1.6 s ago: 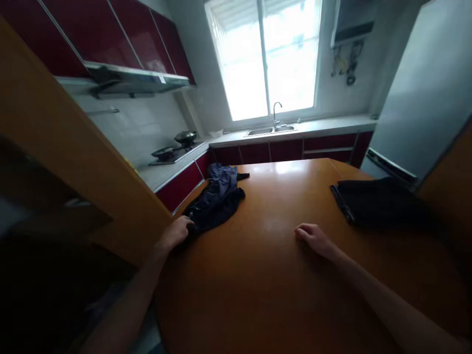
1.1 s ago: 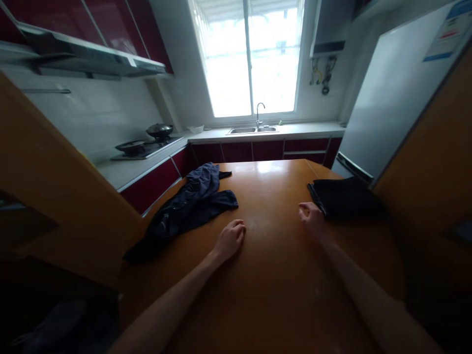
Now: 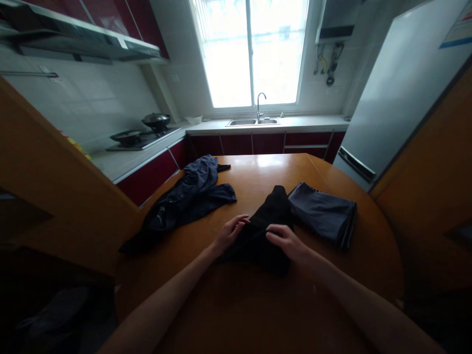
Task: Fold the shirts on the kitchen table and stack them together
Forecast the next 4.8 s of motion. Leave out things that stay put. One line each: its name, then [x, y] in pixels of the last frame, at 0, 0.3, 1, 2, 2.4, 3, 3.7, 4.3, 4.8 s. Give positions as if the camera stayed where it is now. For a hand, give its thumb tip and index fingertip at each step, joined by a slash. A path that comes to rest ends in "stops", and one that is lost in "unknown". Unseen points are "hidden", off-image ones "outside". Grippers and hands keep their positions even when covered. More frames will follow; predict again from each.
black shirt: [264, 234] [304, 209] [295, 215] [270, 235] [225, 232] [238, 271] [235, 264] [201, 217] [186, 195]
left hand: [245, 224]/[249, 217] [248, 227]/[252, 226] [253, 232]/[255, 218] [255, 241]/[249, 245] [181, 203]/[179, 203] [242, 242]/[240, 237] [259, 251]/[261, 242] unknown
right hand: [266, 236]/[267, 240] [338, 193]/[334, 195] [278, 229]/[279, 234] [260, 248]/[273, 263] [284, 222]/[289, 235] [280, 231]/[284, 240] [260, 242]/[267, 253] [264, 244]/[263, 259] [263, 257]/[263, 265]

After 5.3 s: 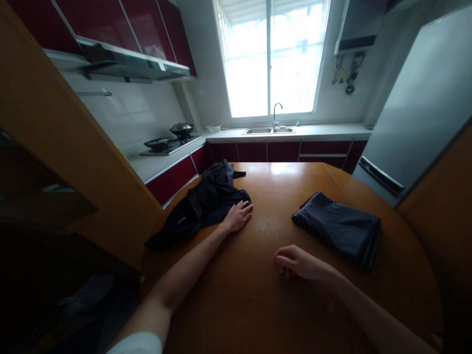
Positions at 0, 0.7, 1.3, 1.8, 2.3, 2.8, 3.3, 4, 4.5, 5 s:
gray polo shirt with white trim: [339, 226] [339, 226] [338, 218] [286, 233] [278, 227] [257, 226] [253, 227] [260, 234] [252, 240] [256, 244]
navy blue shirt: [236, 199] [217, 191] hidden hidden hidden hidden hidden hidden hidden hidden
left hand: [246, 210]/[248, 203] [225, 195]/[220, 195] [268, 220]/[272, 221] [277, 236]/[280, 229] [273, 259]/[286, 243] [239, 194]/[239, 189] [278, 228]/[277, 216] [237, 194]/[238, 194] [217, 190]/[217, 187] [261, 228]/[265, 211]
right hand: [273, 259]/[274, 267] [275, 254]/[274, 261] [318, 224]/[322, 220] [289, 233]/[285, 233] [294, 241]/[294, 235] [292, 230]/[291, 236] [277, 245]/[272, 237] [290, 230]/[286, 232] [291, 232]/[285, 226] [293, 233]/[293, 218]

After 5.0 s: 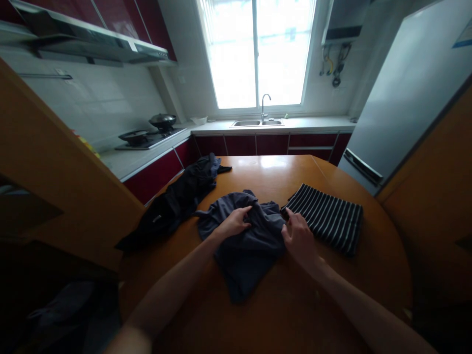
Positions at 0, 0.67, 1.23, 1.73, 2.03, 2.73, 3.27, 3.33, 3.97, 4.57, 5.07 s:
gray polo shirt with white trim: [245, 241] [242, 243] [242, 245] [167, 58] [196, 150] [188, 194] stops
black shirt with white stripes: [326, 215] [326, 215] [326, 215] [326, 215] [326, 215] [326, 215] [326, 215] [324, 213] [289, 234] [322, 207] [326, 208]
left hand: [251, 224]/[254, 206] [268, 222]/[267, 220] [248, 211]/[248, 212] [200, 178]/[201, 173] [171, 158]/[178, 158] [163, 222]/[158, 207] [186, 213]/[175, 202] [186, 211]/[176, 200] [258, 228]/[264, 219] [264, 236]/[269, 225] [281, 200]/[280, 190]
right hand: [282, 227]/[282, 212] [278, 224]/[273, 223] [271, 232]/[265, 240] [276, 229]/[272, 237] [269, 239]/[269, 248] [264, 248]/[267, 258] [279, 229]/[277, 229] [287, 223]/[285, 216] [276, 224]/[281, 234] [351, 211]/[354, 207] [340, 212]/[336, 202]

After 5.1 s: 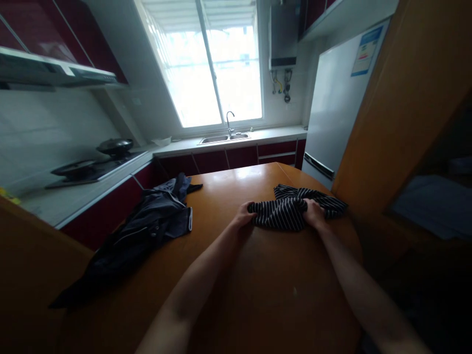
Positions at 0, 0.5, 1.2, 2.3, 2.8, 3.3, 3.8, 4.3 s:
black shirt with white stripes: [294, 208] [257, 227] [248, 241] [253, 242] [170, 145] [154, 201] [145, 228] hidden
left hand: [255, 210]/[252, 200] [184, 213]/[179, 202] [226, 235]/[232, 234] [228, 245]/[228, 240] [115, 99]/[133, 125] [108, 248]/[117, 241] [200, 223]/[193, 220] unknown
right hand: [306, 209]/[302, 201] [273, 270]/[260, 266] [274, 230]/[265, 227] [255, 241]/[253, 245] [271, 217]/[267, 217] [265, 227]/[261, 227] [256, 242]/[252, 244] [256, 240]/[254, 242]

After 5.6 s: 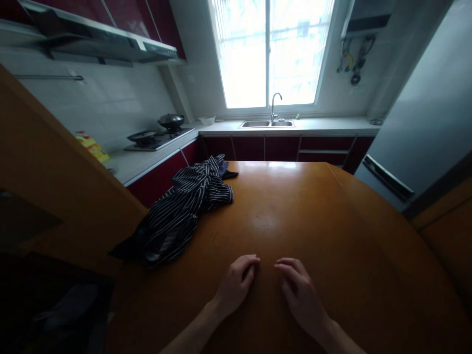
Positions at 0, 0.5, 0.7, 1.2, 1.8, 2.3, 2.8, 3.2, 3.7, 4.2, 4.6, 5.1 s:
black shirt with white stripes: [188, 202] [188, 202] [188, 202] [188, 202] [188, 202] [188, 202] [188, 202] [188, 202] [188, 202] [188, 202] [191, 201] [204, 205]
left hand: [253, 266]/[261, 263] [252, 265]/[259, 263] [252, 266]/[258, 265] [248, 274]/[255, 273] [256, 279]/[265, 277] [268, 273]/[275, 272] [263, 270]/[271, 269] [254, 241]/[260, 239] [259, 237]/[265, 236] [236, 222]/[241, 216] [187, 216]/[187, 205] [221, 218]/[219, 220]
right hand: [285, 279]/[274, 270] [281, 280]/[270, 278] [283, 284]/[273, 281] [292, 294]/[286, 292] [294, 293]/[287, 286] [292, 286]/[286, 276] [286, 270]/[280, 264] [284, 248]/[280, 246] [287, 245]/[282, 245] [285, 246]/[279, 246] [285, 248]/[279, 248] [281, 236]/[277, 235]

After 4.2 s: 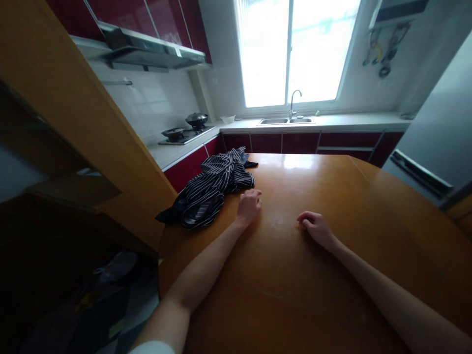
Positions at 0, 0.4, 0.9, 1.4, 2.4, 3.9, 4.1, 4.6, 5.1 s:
black shirt with white stripes: [214, 185] [218, 181] [230, 183] [233, 193] [300, 191] [305, 204] stops
left hand: [258, 200]/[261, 196] [215, 192]/[215, 184] [245, 194]/[243, 196] [219, 189]/[212, 180] [253, 192]/[258, 192] [293, 244]/[293, 247] [275, 205]/[277, 207] [261, 200]/[261, 202] [253, 190]/[255, 188]
right hand: [304, 222]/[298, 222] [303, 224]/[298, 224] [299, 215]/[295, 215] [261, 196]/[260, 194] [385, 201]/[391, 198] [352, 257]/[349, 260] [339, 234]/[335, 239] [342, 216]/[335, 213] [342, 216]/[339, 219]

